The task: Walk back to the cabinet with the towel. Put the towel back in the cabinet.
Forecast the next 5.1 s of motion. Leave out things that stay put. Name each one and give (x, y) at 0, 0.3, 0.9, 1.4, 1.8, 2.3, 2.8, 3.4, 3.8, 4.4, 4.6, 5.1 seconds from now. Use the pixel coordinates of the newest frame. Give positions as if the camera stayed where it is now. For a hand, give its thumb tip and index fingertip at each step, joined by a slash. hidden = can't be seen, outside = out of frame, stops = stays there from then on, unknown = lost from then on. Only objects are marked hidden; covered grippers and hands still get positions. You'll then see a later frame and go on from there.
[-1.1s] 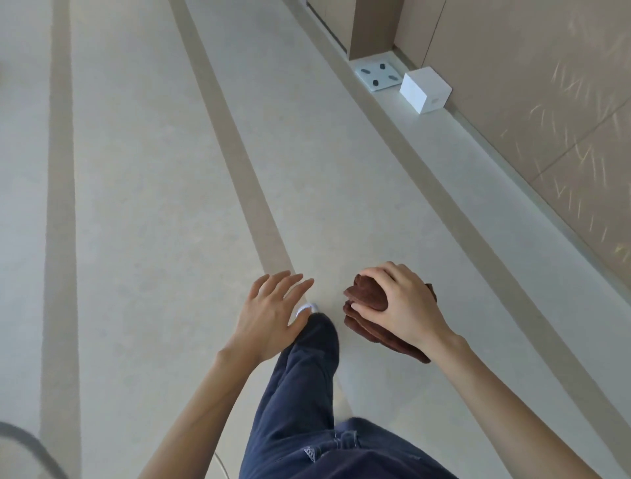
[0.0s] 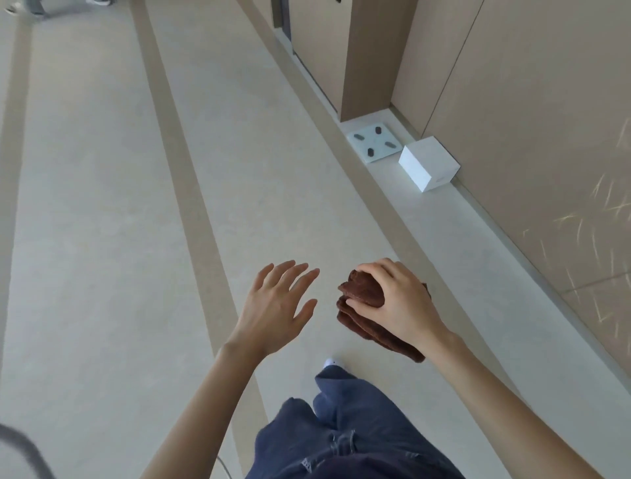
brown towel: (375, 309) (380, 231) (357, 82) (350, 39) outside outside outside outside outside outside outside outside
left hand: (311, 299)/(311, 270) (320, 228)/(320, 206) (312, 84)/(313, 71) (315, 37)/(315, 30) outside outside outside outside outside outside outside outside
right hand: (349, 301)/(360, 276) (358, 226)/(365, 207) (340, 76)/(347, 65) (336, 34)/(340, 29) outside outside outside outside outside outside outside outside

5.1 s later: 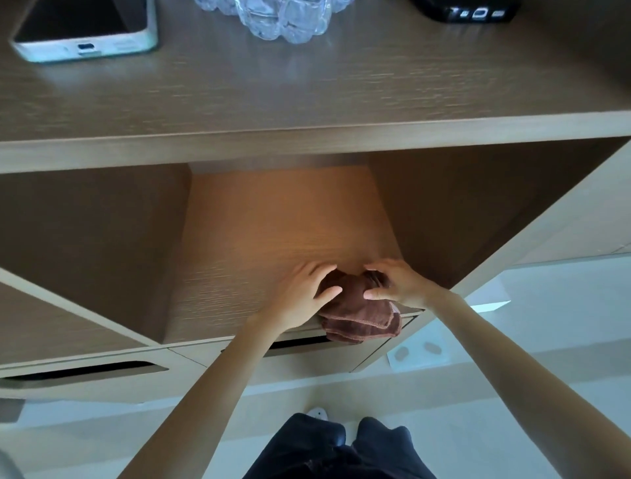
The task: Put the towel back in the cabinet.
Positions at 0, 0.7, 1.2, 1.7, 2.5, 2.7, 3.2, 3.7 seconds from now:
brown towel: (358, 306) (359, 314) (364, 305) (351, 294) (349, 280) (350, 256) (354, 254) (357, 240)
left hand: (337, 286)/(334, 262) (343, 312)/(342, 277) (344, 308)/(341, 284) (322, 276)/(322, 244) (342, 311)/(348, 278) (337, 279)/(349, 262) (341, 288)/(348, 263) (339, 293)/(340, 270)
right hand: (362, 295)/(364, 266) (367, 303)/(367, 281) (378, 286)/(376, 265) (377, 265)/(363, 254) (364, 317)/(363, 300) (369, 292)/(366, 284) (380, 299)/(366, 277) (382, 283)/(369, 258)

